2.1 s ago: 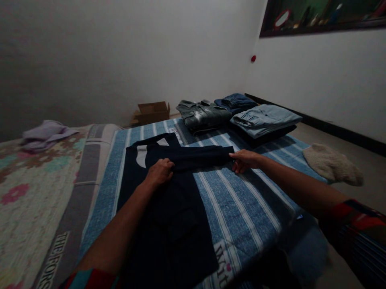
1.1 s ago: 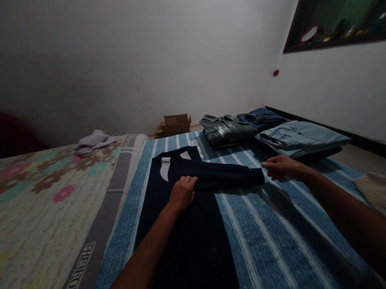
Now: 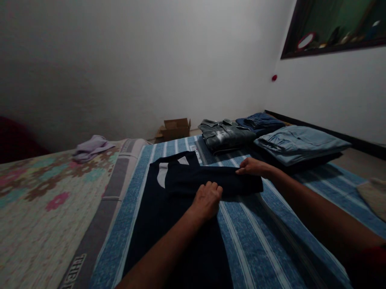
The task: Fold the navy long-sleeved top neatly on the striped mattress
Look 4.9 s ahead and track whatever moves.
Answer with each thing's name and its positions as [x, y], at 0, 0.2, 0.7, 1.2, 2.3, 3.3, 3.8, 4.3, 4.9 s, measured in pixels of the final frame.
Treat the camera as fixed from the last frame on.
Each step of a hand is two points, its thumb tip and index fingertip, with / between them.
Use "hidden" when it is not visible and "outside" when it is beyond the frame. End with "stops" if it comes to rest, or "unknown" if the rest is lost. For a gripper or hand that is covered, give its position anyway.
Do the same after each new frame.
navy long-sleeved top: [181, 213] [182, 211] [179, 209] stops
left hand: [215, 196]/[218, 195] [219, 194]/[221, 194] [221, 195]/[222, 196] [227, 193]/[228, 194] [234, 191]/[234, 189] [238, 185]/[236, 190] [237, 183]/[236, 180] [237, 182]/[237, 183] [241, 182]/[237, 180]
right hand: [235, 175]/[244, 175] [236, 171]/[243, 175] [261, 186]/[248, 179] [249, 180]/[242, 181] [252, 176]/[245, 173] [252, 175]/[243, 169] [254, 178]/[251, 178] [250, 191]/[248, 189] [252, 184]/[254, 192]

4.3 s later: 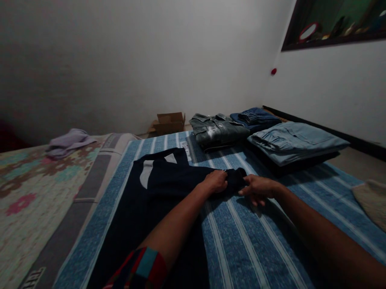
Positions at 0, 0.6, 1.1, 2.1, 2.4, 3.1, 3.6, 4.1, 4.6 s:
navy long-sleeved top: [160, 210] [159, 213] [162, 221] [165, 220] [165, 217] [166, 212] [162, 213] stops
left hand: [226, 184]/[226, 184] [230, 184]/[226, 182] [231, 188]/[232, 184] [202, 187]/[195, 174] [183, 175]/[184, 169] [184, 179]/[184, 172] [186, 184]/[187, 182] [191, 198]/[192, 192] [190, 198]/[192, 192]
right hand: [239, 194]/[237, 192] [242, 187]/[244, 195] [241, 180]/[247, 189] [217, 197]/[221, 182] stops

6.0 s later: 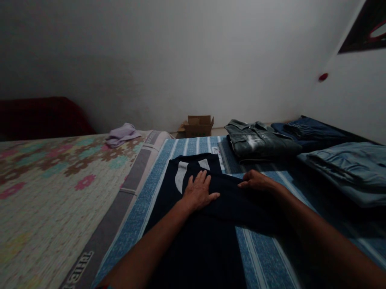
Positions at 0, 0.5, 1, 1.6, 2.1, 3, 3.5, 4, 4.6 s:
navy long-sleeved top: [194, 217] [195, 218] [194, 216] [195, 215] [195, 218] [194, 234] [200, 250] [197, 274] [199, 272]
left hand: [219, 193]/[211, 177] [218, 188]/[202, 173] [219, 187]/[207, 173] [258, 207]/[244, 186] [263, 213]/[245, 186] [284, 223]/[273, 200] [268, 219]/[267, 207] [214, 221]/[214, 229] outside
right hand: [239, 186]/[247, 188] [256, 193]/[262, 194] [264, 195]/[268, 194] [276, 203]/[274, 197] [282, 201]/[279, 193] [295, 217]/[299, 203] [297, 217]/[300, 204] unknown

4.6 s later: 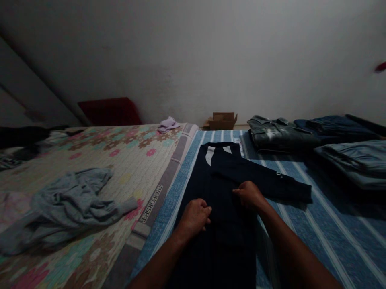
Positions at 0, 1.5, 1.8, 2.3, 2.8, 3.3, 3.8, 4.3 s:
left hand: [212, 209]/[210, 209] [215, 202]/[216, 202] [213, 198]/[222, 199] [213, 198]/[216, 196] [212, 198]/[205, 198] [214, 198]/[208, 196] [218, 203]/[210, 197] [220, 207]/[214, 202]
right hand: [234, 191]/[237, 197] [227, 192]/[224, 190] [227, 192]/[223, 190] [228, 192]/[225, 189] [229, 193]/[227, 190] [245, 189]/[246, 191] [296, 183]/[308, 189] [290, 174]/[294, 174]

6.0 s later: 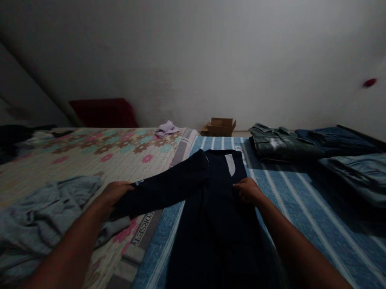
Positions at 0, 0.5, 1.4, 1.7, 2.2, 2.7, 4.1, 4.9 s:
navy long-sleeved top: [217, 209] [218, 209] [220, 214] [219, 216] [219, 219] stops
right hand: [234, 186]/[237, 190] [233, 182]/[236, 186] [230, 194]/[235, 200] [236, 207]/[235, 206] [245, 208]/[244, 203] [232, 211]/[228, 199] [226, 221]/[229, 230] [227, 215]/[231, 228]

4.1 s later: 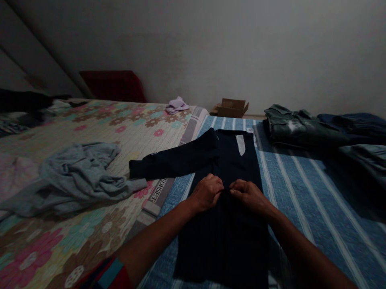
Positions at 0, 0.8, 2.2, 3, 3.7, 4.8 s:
left hand: [220, 192]/[223, 193] [226, 193]/[224, 195] [222, 208]/[222, 208] [223, 208]/[224, 205] [225, 210]/[225, 207] [223, 216]/[224, 212]
right hand: [231, 191]/[233, 199] [233, 186]/[235, 198] [251, 247]/[240, 207] [251, 217]/[242, 216] [236, 192]/[236, 179] [224, 199]/[224, 186]

